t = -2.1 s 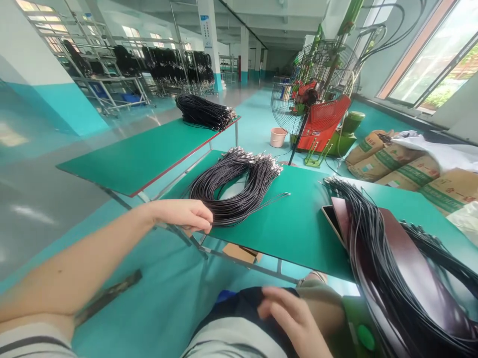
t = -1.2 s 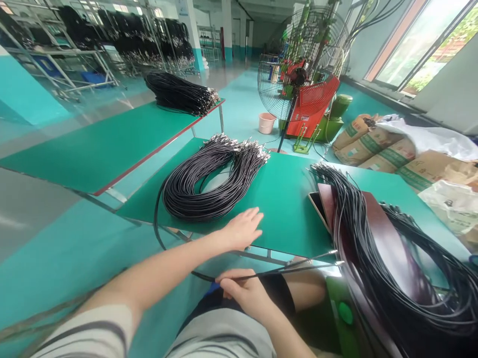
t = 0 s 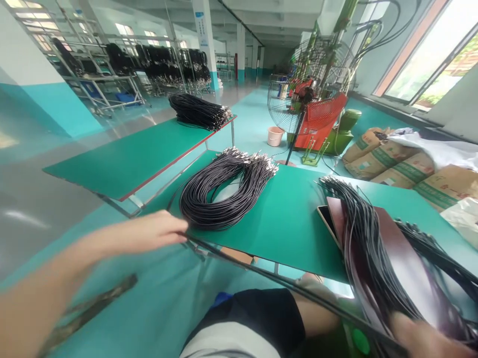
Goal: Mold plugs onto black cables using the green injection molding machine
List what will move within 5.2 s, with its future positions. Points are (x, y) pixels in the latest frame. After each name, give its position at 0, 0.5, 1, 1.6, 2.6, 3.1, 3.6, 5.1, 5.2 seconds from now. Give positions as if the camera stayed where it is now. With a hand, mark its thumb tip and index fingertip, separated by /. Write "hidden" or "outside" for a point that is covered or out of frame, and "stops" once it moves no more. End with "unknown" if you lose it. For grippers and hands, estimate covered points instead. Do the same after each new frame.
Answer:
bunch of black cables with metal connectors: (269, 276) (300, 258) outside hidden outside (378, 296) outside outside outside
left hand: (189, 237)/(177, 245) (267, 151)/(262, 150) (363, 218)/(367, 216) outside (395, 265)/(399, 272) (377, 163)/(383, 168) unknown

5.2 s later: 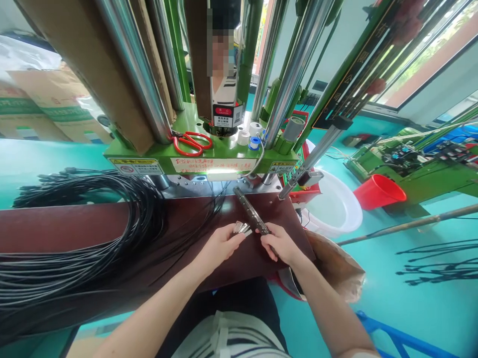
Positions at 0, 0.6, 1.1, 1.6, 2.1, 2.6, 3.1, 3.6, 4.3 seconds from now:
bunch of black cables with metal connectors: (222, 244) (227, 252) (226, 247) (219, 240) (220, 244) (217, 240) (216, 239) (214, 240) (217, 244)
metal connector jig bar: (252, 213) (250, 214) (251, 220) (249, 218) (243, 218) stops
left hand: (247, 233)/(242, 239) (252, 243)/(252, 246) (247, 239)/(244, 242) (241, 227)/(237, 234) (243, 230)/(236, 238) (237, 222)/(233, 228) (235, 221)/(231, 227) (232, 219)/(230, 227) (231, 217)/(224, 229)
right hand: (262, 237)/(256, 233) (257, 234)/(248, 228) (258, 233)/(249, 223) (257, 235)/(249, 222) (252, 238)/(248, 222) stops

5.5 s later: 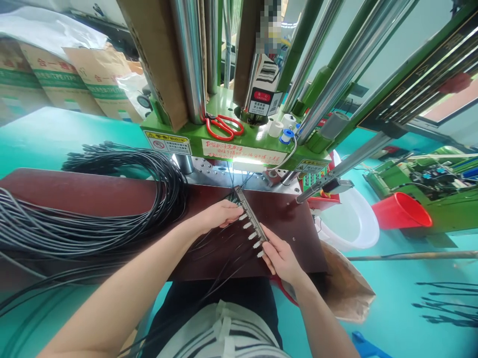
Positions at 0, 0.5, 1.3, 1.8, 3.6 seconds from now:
bunch of black cables with molded plugs: (234, 191) (234, 191) (238, 184) (239, 185) (246, 195)
bunch of black cables with metal connectors: (233, 244) (250, 248) (236, 215) stops
metal connector jig bar: (253, 220) (271, 222) (272, 231) stops
left hand: (246, 209)/(228, 218) (260, 197)/(257, 195) (241, 184)/(235, 175) (241, 183)/(235, 176) (252, 181)/(261, 185)
right hand: (264, 243)/(259, 225) (281, 244)/(280, 240) unknown

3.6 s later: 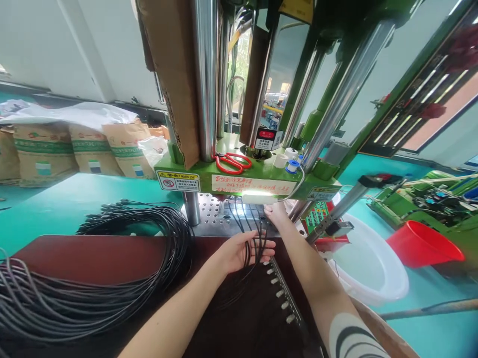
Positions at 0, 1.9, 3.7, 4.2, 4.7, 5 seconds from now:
bunch of black cables with molded plugs: (254, 249) (108, 216) hidden hidden hidden hidden
bunch of black cables with metal connectors: (255, 303) (255, 303) (253, 222) (252, 218) (251, 223) (253, 225)
metal connector jig bar: hidden (286, 251) (279, 241) stops
left hand: (257, 232)/(266, 234) (110, 200)/(108, 208) (245, 225)/(237, 228) (243, 221)/(235, 226) (234, 210)/(232, 210) (233, 208)/(232, 203)
right hand: (269, 190)/(265, 193) (310, 271)/(311, 267) unknown

